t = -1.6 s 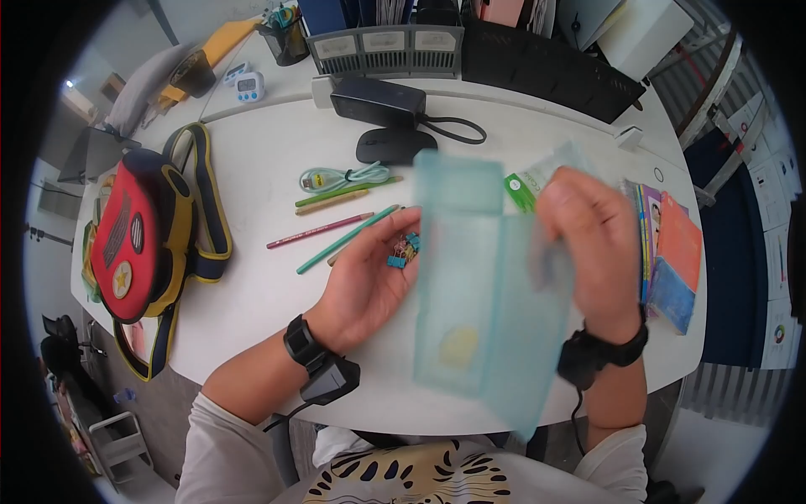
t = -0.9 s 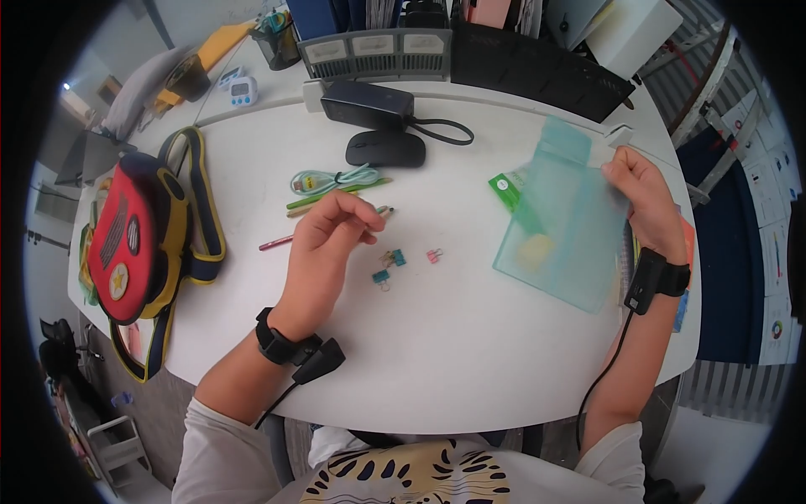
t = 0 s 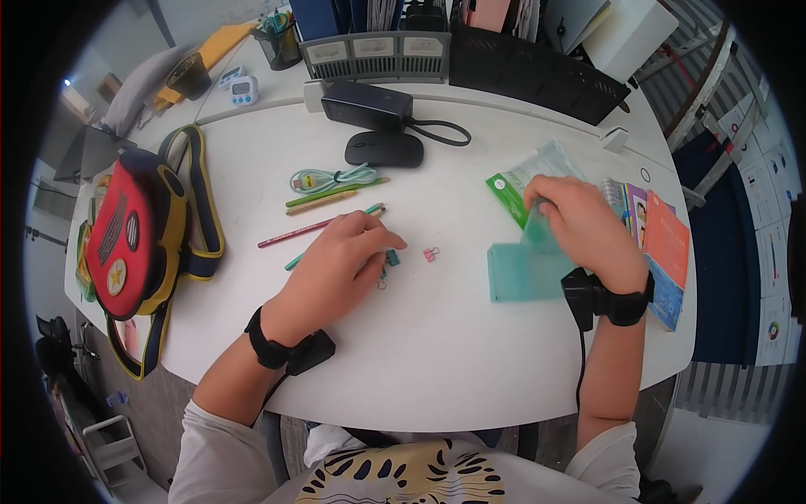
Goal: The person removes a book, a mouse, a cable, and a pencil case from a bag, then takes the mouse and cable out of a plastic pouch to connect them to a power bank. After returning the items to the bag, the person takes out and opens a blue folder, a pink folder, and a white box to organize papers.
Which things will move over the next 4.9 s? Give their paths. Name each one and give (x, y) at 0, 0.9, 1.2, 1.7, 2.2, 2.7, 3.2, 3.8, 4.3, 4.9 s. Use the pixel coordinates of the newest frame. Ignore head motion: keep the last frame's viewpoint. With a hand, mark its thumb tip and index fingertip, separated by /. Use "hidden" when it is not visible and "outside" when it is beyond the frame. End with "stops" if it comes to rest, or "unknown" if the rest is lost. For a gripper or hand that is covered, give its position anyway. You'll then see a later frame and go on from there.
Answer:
translucent teal pencil case: (534, 265) (564, 240) stops
teal binder clip: (382, 277) (382, 277) (382, 277) (369, 284) (405, 288) (463, 295) (560, 304) (525, 298) stops
yellow binder clip: hidden (367, 229) (368, 240) (368, 240) (368, 240) hidden hidden hidden hidden (467, 298)
left hand: (372, 259)/(395, 246) (367, 236)/(374, 220) (337, 221)/(353, 212) (331, 221)/(340, 210) (347, 225)/(359, 216) (366, 260)/(393, 243) (381, 265)/(394, 258) (386, 269)/(398, 264) (382, 269)/(396, 265) (456, 296)/(454, 285)
right hand: (542, 213)/(532, 209) (406, 271)/(405, 254) (429, 242)/(434, 234) (376, 298)/(370, 267) (410, 303)/(403, 294) (427, 299)/(421, 293) (543, 282)/(538, 273) (540, 267)/(529, 248) (517, 264)/(508, 252) (469, 308)/(475, 287)

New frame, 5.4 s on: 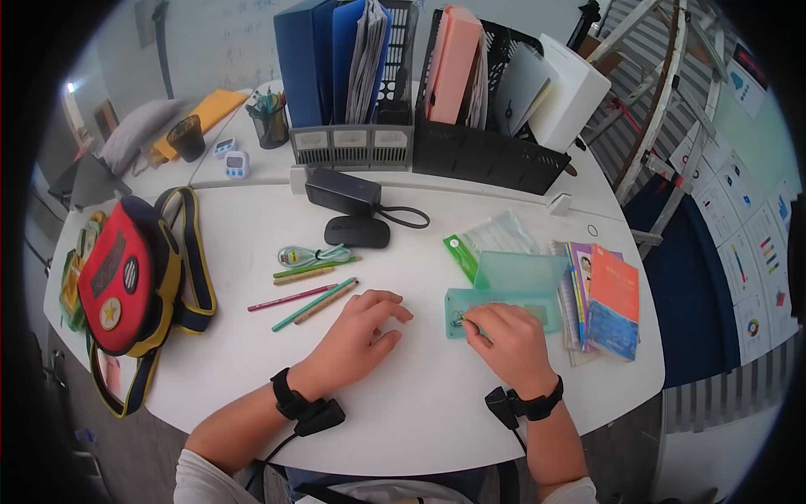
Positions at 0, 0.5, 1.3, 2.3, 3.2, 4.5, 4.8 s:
translucent teal pencil case: (510, 294) (510, 294) (510, 294) (510, 294) (510, 294) (444, 328) (446, 328)
pink binder clip: hidden hidden (424, 359) hidden (457, 322) hidden hidden
bunch of colored pencils: (309, 292) (309, 292) (309, 292) (309, 292) (309, 292) (332, 266) (266, 269)
left hand: (393, 336)/(407, 320) (397, 343)/(404, 333) (410, 348)/(416, 339) unknown
right hand: (471, 322)/(473, 317) (466, 322)/(462, 308) (435, 352)/(436, 337) (446, 402)/(454, 394) (467, 333)/(467, 328) (461, 327)/(460, 326) (462, 327)/(463, 327)

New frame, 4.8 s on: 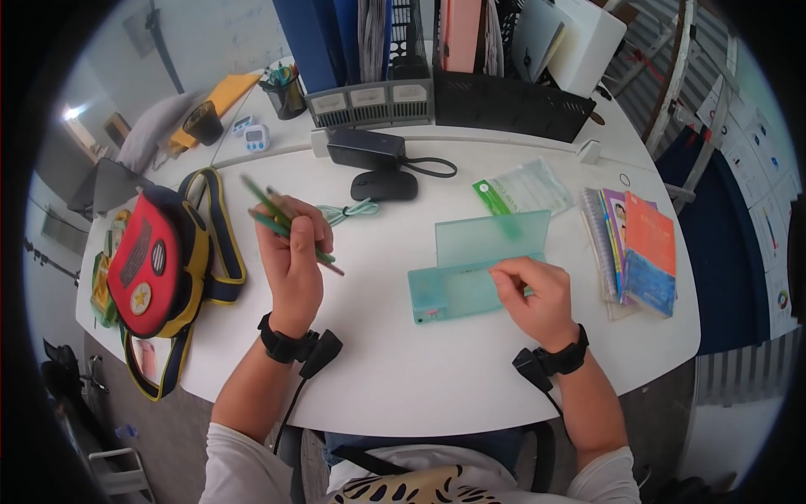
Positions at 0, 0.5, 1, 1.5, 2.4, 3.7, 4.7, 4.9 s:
translucent teal pencil case: (479, 275) (480, 273) (483, 267) (483, 267) (476, 274) (437, 269) (215, 310) (139, 307)
bunch of colored pencils: (287, 223) (341, 242) (470, 356) (571, 283) (481, 291) hidden hidden hidden
left hand: (306, 212)/(308, 213) (379, 250)/(390, 241) (461, 371)/(460, 302) (453, 343)/(451, 297) (431, 323)/(431, 290) (390, 300)/(385, 241) (95, 297)/(98, 286) (93, 297)/(95, 283)
right hand: (495, 272)/(496, 272) (497, 277)/(497, 272) (432, 392)/(430, 360) (556, 294)/(527, 282) (515, 262)/(515, 235) (465, 298)/(485, 247) (236, 319)/(255, 320) (147, 303)/(165, 311)

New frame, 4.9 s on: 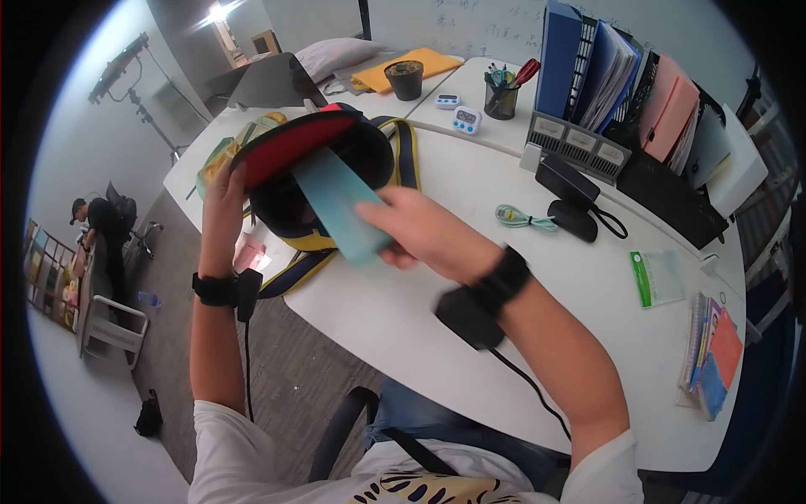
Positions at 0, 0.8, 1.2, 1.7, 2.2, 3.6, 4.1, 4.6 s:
red and yellow backpack: (312, 174) (319, 179) (332, 171) (349, 177) stops
mint green USB cable: (526, 219) (526, 219) (526, 219) (526, 219) (526, 219) (575, 254) (577, 256) (585, 269)
clear plastic pouch with green header: (657, 277) (657, 277) (657, 277) (647, 277) (662, 277) (674, 272) stops
black twist tie: hidden hidden hidden hidden hidden (583, 254) (632, 266) (626, 274)
left hand: (241, 165)/(246, 155) (249, 183)/(253, 171) (294, 216)/(318, 177) (573, 320)/(589, 321) (576, 242)/(587, 226) (576, 269)/(581, 234) (582, 268)/(586, 258) (590, 263)/(589, 272)
right hand: (358, 206)/(360, 224) (305, 218)/(310, 215) (345, 245)/(336, 231) (641, 292)/(654, 270) (655, 273)/(664, 257) (587, 262)/(595, 260) (638, 271)/(640, 273) (612, 260)/(612, 254)

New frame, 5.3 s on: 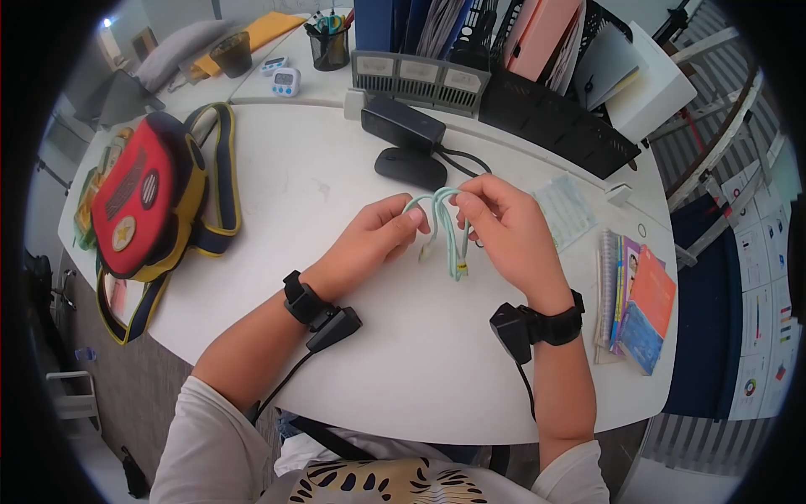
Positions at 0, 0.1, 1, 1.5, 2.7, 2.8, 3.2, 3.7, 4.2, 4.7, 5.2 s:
mint green USB cable: (445, 227) (454, 231) (442, 283) (524, 292) (510, 217) (515, 284) (532, 263) (763, 309) (736, 258) (632, 269) (593, 275)
black power bank with strap: (403, 123) (403, 123) (403, 123) (403, 123) (403, 123) (403, 123) (403, 123) (410, 129) (404, 116) (494, 132) (484, 122)
left hand: (418, 210)/(422, 232) (422, 216)/(420, 242) (426, 262)/(432, 272) (419, 292)/(410, 302) (128, 186)/(143, 194) (135, 195)/(153, 207) (349, 229)/(351, 234) (394, 146)/(423, 106) (406, 142)/(411, 97) (481, 154)/(522, 106) (476, 149)/(509, 95)
right hand: (459, 195)/(455, 206) (469, 190)/(464, 205) (456, 256)/(432, 270) (692, 179)/(663, 119) (757, 242)/(755, 235) (763, 246)/(759, 234) (734, 197)/(691, 195) (757, 219)/(709, 296) (694, 180)/(667, 247) (626, 190)/(587, 240) (599, 181)/(571, 232)

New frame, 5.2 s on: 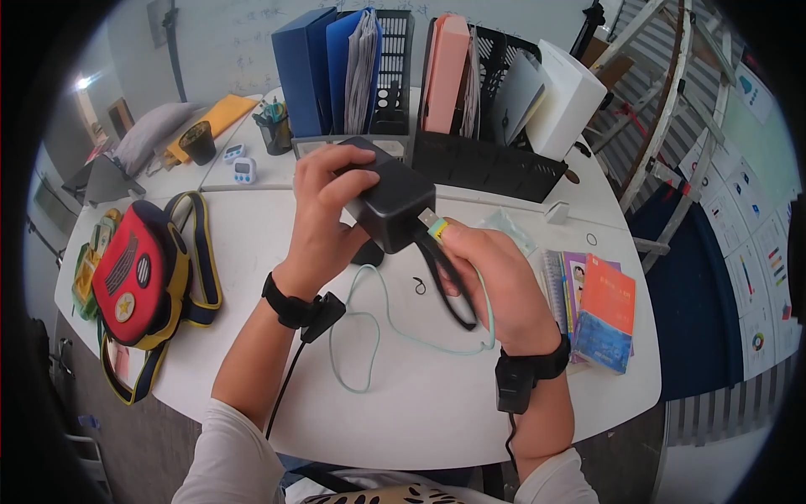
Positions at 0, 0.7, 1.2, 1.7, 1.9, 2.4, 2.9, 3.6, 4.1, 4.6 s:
mint green USB cable: (385, 302) (388, 309) (386, 298) (390, 307) (392, 306) (382, 325) (373, 365) (378, 374) (383, 355) (380, 343)
black power bank with strap: (382, 194) (376, 187) (382, 191) (386, 195) (387, 197) (384, 195) (384, 196) (396, 209) (422, 218) (420, 227)
left hand: (379, 217)/(376, 176) (369, 212)/(387, 188) (368, 214)/(394, 189) (370, 219)/(402, 196) (375, 221)/(403, 198) (364, 216)/(391, 186) (371, 217)/(391, 190) (376, 227)/(409, 199) (390, 240)/(409, 206) (352, 277)/(343, 239)
right hand: (449, 225)/(438, 271) (456, 223)/(464, 272) (450, 227)/(466, 224) (454, 244)/(466, 236) (454, 241)/(464, 230) (463, 232)/(460, 226) (463, 215)/(462, 222) (451, 207)/(456, 213) (418, 241)/(450, 228) (423, 253)/(450, 239)

